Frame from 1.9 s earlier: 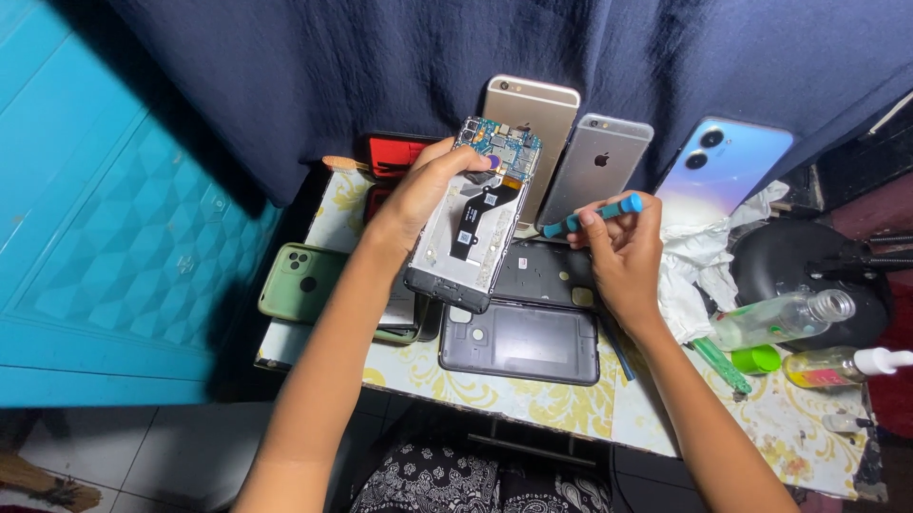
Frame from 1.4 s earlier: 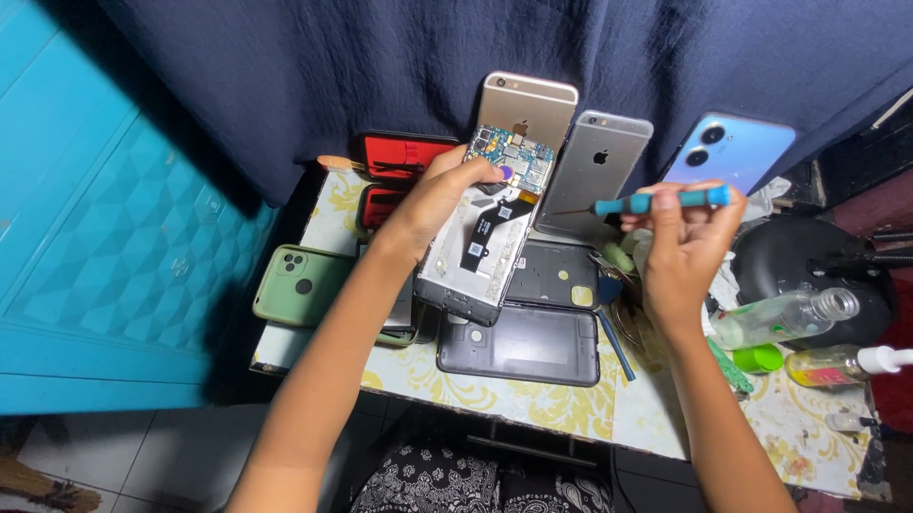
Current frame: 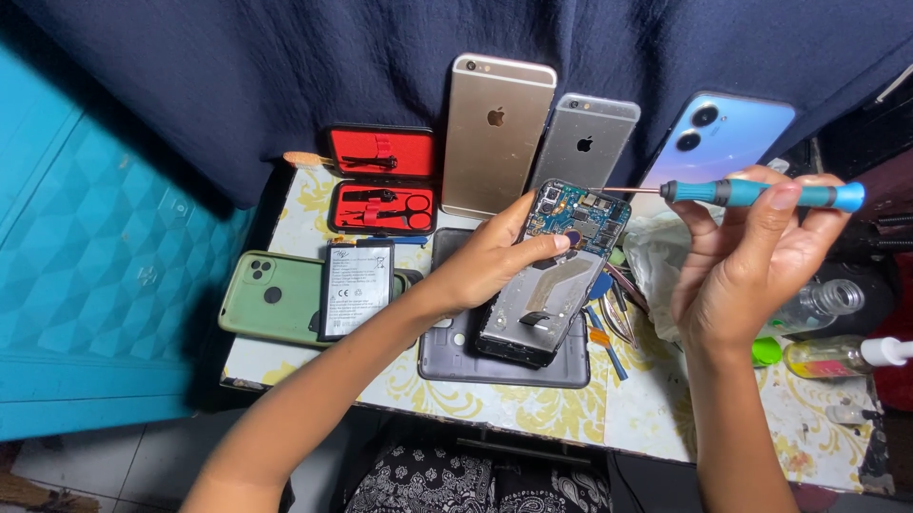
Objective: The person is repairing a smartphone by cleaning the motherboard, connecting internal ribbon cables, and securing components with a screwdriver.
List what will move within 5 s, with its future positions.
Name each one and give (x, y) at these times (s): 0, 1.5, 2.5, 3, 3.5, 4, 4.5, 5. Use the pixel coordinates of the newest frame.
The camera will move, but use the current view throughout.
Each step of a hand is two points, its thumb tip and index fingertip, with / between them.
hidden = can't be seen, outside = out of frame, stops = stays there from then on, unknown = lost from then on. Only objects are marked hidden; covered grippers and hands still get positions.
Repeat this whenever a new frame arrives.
opened smartphone with exposed motherboard: (553, 272) (554, 302) (553, 303) (554, 304) (555, 307) stops
blue precision screwdriver: (735, 192) (692, 196) (688, 199) (690, 202) stops
left hand: (566, 240)/(578, 211) (570, 255)/(577, 239) (569, 256)/(575, 240) (569, 257)/(575, 244) (570, 260)/(576, 246) stops
right hand: (787, 188)/(800, 186) (730, 189)/(753, 188) (724, 192)/(751, 193) (721, 194)/(756, 196) (723, 195)/(760, 196) (720, 196)/(758, 197) (715, 198)/(757, 204) (721, 202)/(760, 206)

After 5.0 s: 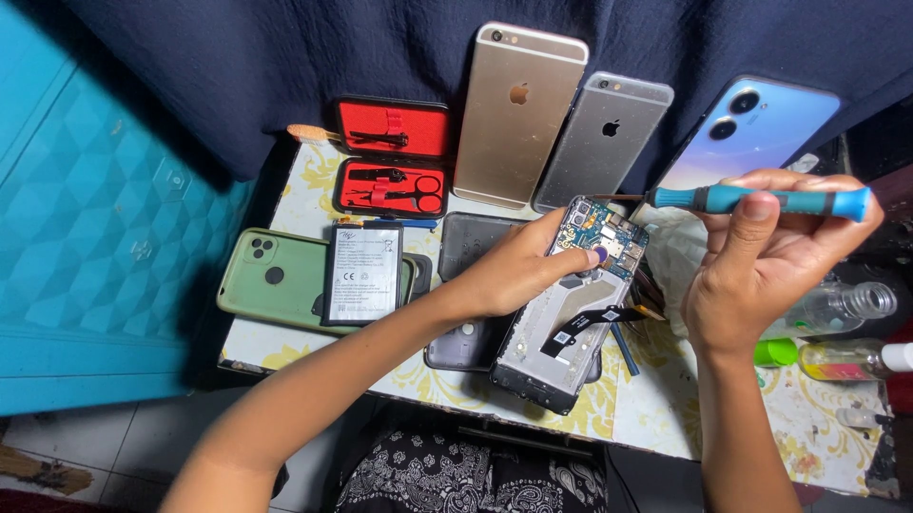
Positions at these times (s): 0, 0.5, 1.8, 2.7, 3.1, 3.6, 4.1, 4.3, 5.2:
blue precision screwdriver: (733, 200) (733, 202) (729, 203) (726, 205) (726, 206) (726, 207) (728, 206) (730, 206) (707, 188)
right hand: (770, 194)/(810, 199) (772, 195)/(812, 199) (766, 197)/(806, 201) (762, 202)/(804, 202) (763, 206)/(804, 205) (763, 206)/(804, 204) (765, 203)/(808, 203) (771, 203)/(820, 195) (751, 171)/(751, 178)

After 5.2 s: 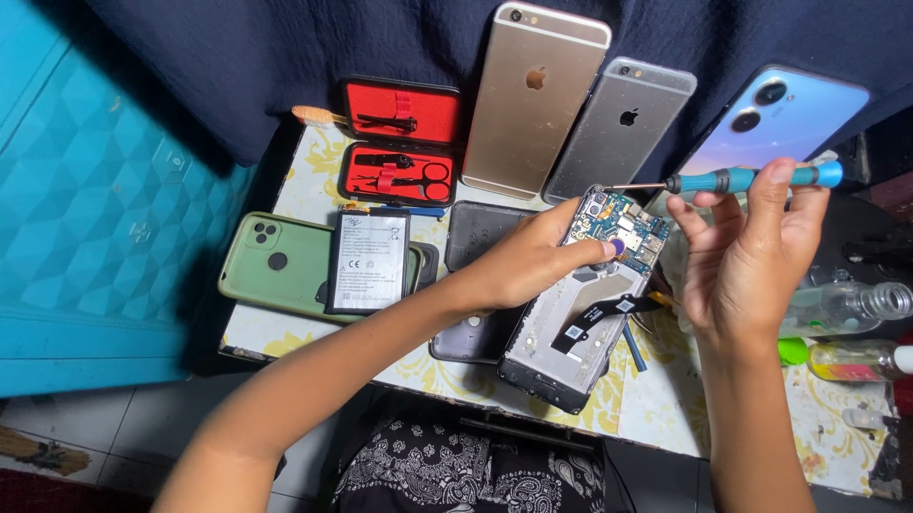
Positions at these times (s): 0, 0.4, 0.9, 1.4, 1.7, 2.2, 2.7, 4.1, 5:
opened smartphone with exposed motherboard: (583, 298) (584, 298) (584, 298) (585, 299) (584, 298) (582, 298) (507, 210) (510, 204) (514, 207)
blue precision screwdriver: (728, 181) (726, 181) (723, 180) (726, 180) (729, 180) (730, 178) (734, 187) (713, 203) (682, 211)
left hand: (611, 246)/(617, 229) (611, 248)/(619, 229) (612, 247)/(619, 229) (612, 248)/(618, 228) (611, 248)/(618, 229) (611, 248)/(618, 231) (526, 143)/(532, 140) (522, 137)/(528, 132) (528, 140)/(530, 141)
right hand: (777, 164)/(774, 172) (773, 163)/(771, 172) (772, 162)/(770, 166) (775, 162)/(772, 166) (782, 162)/(774, 172) (785, 160)/(779, 168) (756, 161)/(774, 172) (714, 185)/(754, 197) (678, 194)/(718, 203)

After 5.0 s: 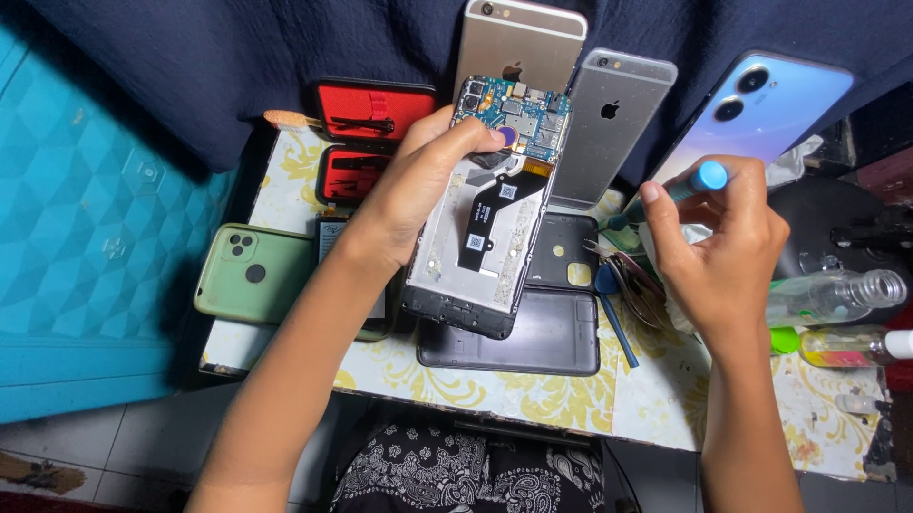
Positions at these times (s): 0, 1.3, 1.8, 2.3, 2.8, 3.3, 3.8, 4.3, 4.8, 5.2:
opened smartphone with exposed motherboard: (486, 205) (456, 180) (444, 172) (447, 175) (452, 176) (453, 178) (471, 194) (502, 223) (421, 154) (430, 162)
blue precision screwdriver: (659, 201) (664, 202) (601, 220) (596, 220) (592, 223) (592, 225) (683, 185) (745, 174) (633, 197) (583, 209)
left hand: (498, 136)/(500, 136) (457, 107)/(451, 110) (442, 99)/(428, 110) (446, 101)/(432, 114) (451, 104)/(439, 112) (452, 105)/(444, 113) (483, 129)/(487, 125) (521, 162)/(532, 154) (406, 81)/(398, 93) (422, 83)/(409, 101)
right hand: (655, 184)/(694, 192) (659, 185)/(701, 188) (599, 214)/(630, 202) (595, 216)/(623, 201) (590, 219)/(618, 202) (589, 222)/(617, 205) (704, 172)/(739, 174) (784, 153)/(800, 160) (640, 191)/(682, 184) (590, 203)/(624, 195)

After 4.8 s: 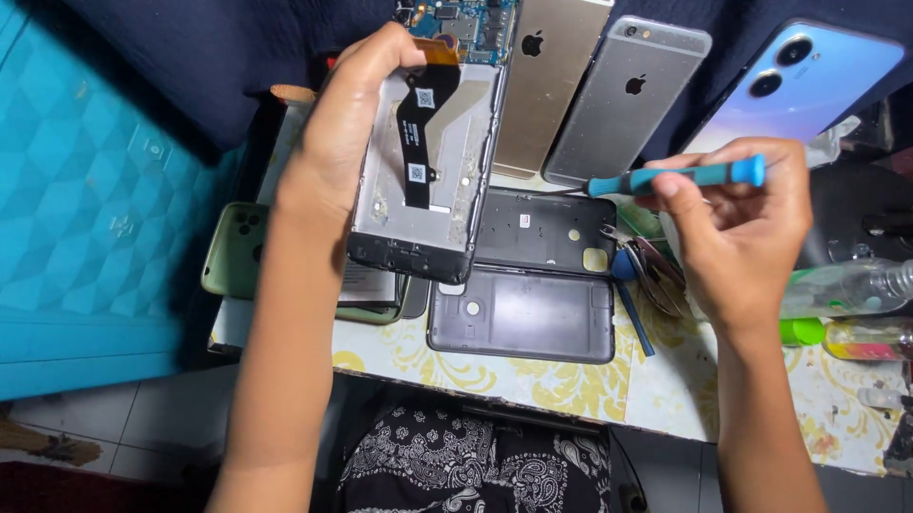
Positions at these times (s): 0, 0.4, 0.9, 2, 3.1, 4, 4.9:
opened smartphone with exposed motherboard: (435, 131) (445, 140) (450, 141) (534, 236) (551, 260) stops
blue precision screwdriver: (660, 180) (605, 192) (603, 195) (799, 149) (750, 159) stops
left hand: (420, 51)/(412, 64) (438, 52)/(424, 72) (444, 55)/(431, 70) (562, 177)/(573, 169) (584, 205)/(594, 199) stops
right hand: (668, 173)/(715, 166) (613, 186)/(650, 177) (606, 188)/(644, 178) (861, 140)/(888, 152) (786, 154)/(838, 163) stops

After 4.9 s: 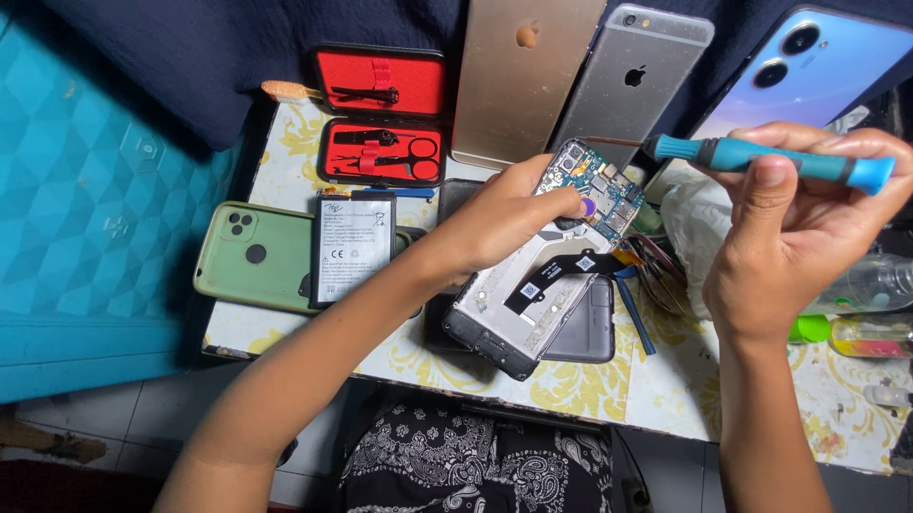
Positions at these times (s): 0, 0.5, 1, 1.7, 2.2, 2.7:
blue precision screwdriver: (745, 157) (744, 156) (744, 158) (736, 149) (722, 143) (725, 142)
right hand: (781, 152)/(831, 158) (781, 153)/(828, 154) (776, 151)/(824, 156) (780, 138)/(815, 147) (768, 130)/(784, 142) (770, 128)/(786, 142)

